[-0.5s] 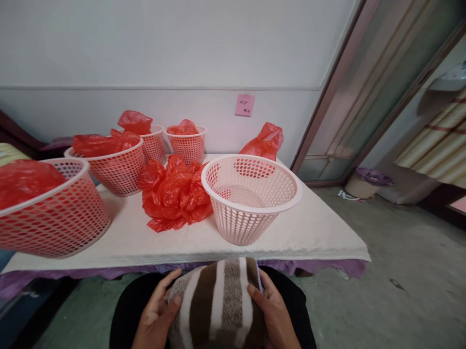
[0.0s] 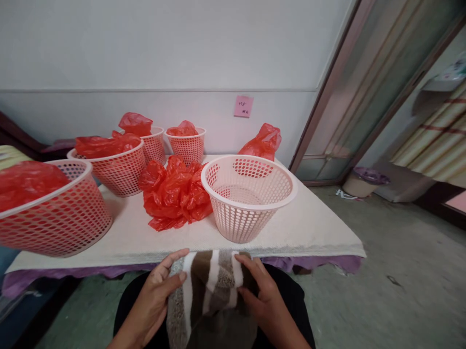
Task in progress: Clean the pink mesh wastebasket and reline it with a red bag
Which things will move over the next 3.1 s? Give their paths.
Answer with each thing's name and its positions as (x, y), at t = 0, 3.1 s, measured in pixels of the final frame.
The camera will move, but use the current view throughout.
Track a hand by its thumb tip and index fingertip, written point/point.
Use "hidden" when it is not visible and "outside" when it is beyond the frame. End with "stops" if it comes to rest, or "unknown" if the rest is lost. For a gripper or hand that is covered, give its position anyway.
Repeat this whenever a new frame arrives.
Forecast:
empty pink mesh wastebasket: (248, 196) (250, 253)
brown and white striped cloth: (211, 296) (252, 202)
left hand: (189, 268)/(188, 250) (220, 265)/(229, 228)
right hand: (244, 289)/(236, 259) (259, 244)/(238, 200)

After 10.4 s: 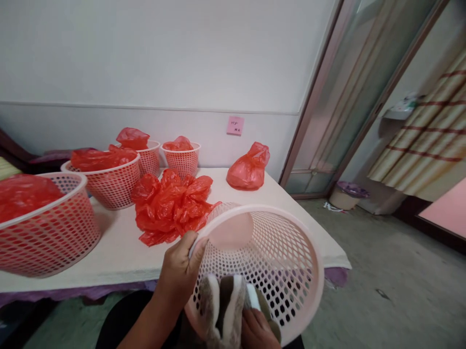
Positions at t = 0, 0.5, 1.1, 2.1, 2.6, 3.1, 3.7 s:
empty pink mesh wastebasket: (255, 269) (255, 263) (261, 269) (262, 260) (258, 266) (249, 261) (241, 255)
brown and white striped cloth: hidden (218, 285) (238, 262) (223, 287) (231, 275) (225, 282) (217, 290)
left hand: (205, 240)/(201, 253) (197, 261)/(198, 268) (204, 268)/(208, 265) (216, 247)/(216, 243) (200, 261)/(205, 251) (210, 270)/(215, 257) (194, 233)/(197, 226)

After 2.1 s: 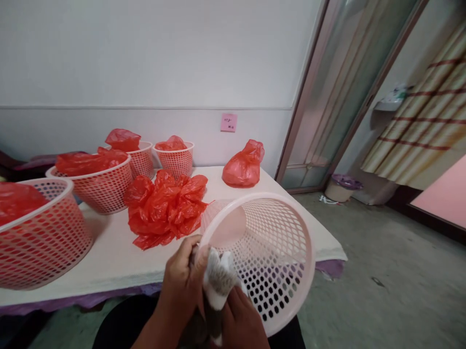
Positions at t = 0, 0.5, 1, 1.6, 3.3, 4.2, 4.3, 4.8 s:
empty pink mesh wastebasket: (255, 259) (251, 265) (242, 261) (234, 255) (236, 259) (241, 263) (244, 265) (245, 262)
brown and white striped cloth: (217, 288) (227, 275) (221, 282) (212, 291) hidden (215, 264) (224, 255) (224, 268)
left hand: (207, 249)/(208, 244) (192, 263)/(196, 252) (201, 273)/(206, 259) (185, 235)/(188, 228) (190, 249)/(192, 237) (192, 254)/(196, 241) (197, 257)/(202, 243) (207, 262)/(213, 246)
right hand: (212, 310)/(209, 287) (237, 286)/(229, 282) (203, 259)/(199, 254) (211, 318)/(209, 308) unknown

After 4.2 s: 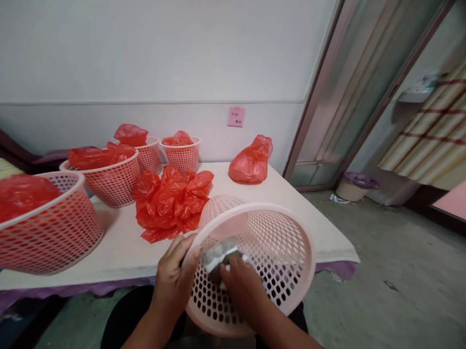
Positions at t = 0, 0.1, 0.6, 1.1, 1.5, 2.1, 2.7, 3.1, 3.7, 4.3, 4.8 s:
empty pink mesh wastebasket: (249, 262) (252, 264) (254, 261) (251, 255) (251, 257) (250, 256) (252, 261) (252, 252) (247, 251) (248, 255) (246, 245)
brown and white striped cloth: (221, 260) (230, 251) (230, 264) (230, 280) (222, 277) (226, 269) (233, 246) (222, 283) (210, 275) (213, 286) (214, 260)
left hand: (198, 251)/(203, 237) (203, 253)/(208, 239) (214, 259)/(220, 243) (205, 226)/(209, 217) (212, 216)/(213, 215) (197, 245)/(200, 233) (212, 241)/(217, 228) (215, 220)/(218, 215) (195, 242)/(199, 231) (208, 228)/(212, 220) (203, 246)/(205, 232)
right hand: (229, 274)/(223, 271) (236, 264)/(231, 262) (230, 240)/(226, 235) (232, 307)/(226, 291) (226, 306)/(216, 288) (231, 291)/(222, 280) (234, 259)/(228, 254) (230, 312)/(216, 289) (215, 302)/(206, 286) (217, 329)/(206, 294) (205, 299)/(203, 275)

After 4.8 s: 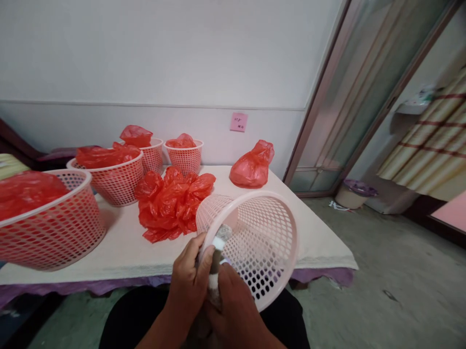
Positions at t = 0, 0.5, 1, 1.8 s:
empty pink mesh wastebasket: (249, 245) (244, 259) (246, 258) (249, 258)
brown and white striped cloth: (217, 260) (239, 245) (218, 260) (213, 275)
left hand: (207, 245)/(209, 232) (203, 238)/(206, 226) (211, 234)/(213, 221) (206, 242)/(209, 229)
right hand: (207, 297)/(205, 274) (246, 256)/(244, 256) (227, 282)/(220, 277) (216, 299)/(209, 287)

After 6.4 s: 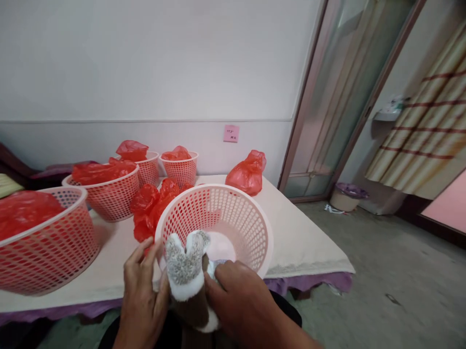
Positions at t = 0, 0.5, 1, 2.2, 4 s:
empty pink mesh wastebasket: (216, 236) (213, 246) (218, 258) (218, 266) (216, 242)
brown and white striped cloth: (191, 279) (195, 294) (270, 245) (274, 257) (267, 287)
left hand: (167, 263)/(159, 240) (171, 252)/(170, 237) (180, 260)/(173, 237) unknown
right hand: (207, 292)/(204, 282) (215, 296)/(223, 307) (284, 238)/(278, 230) (266, 249)/(268, 244) (250, 280)/(257, 273)

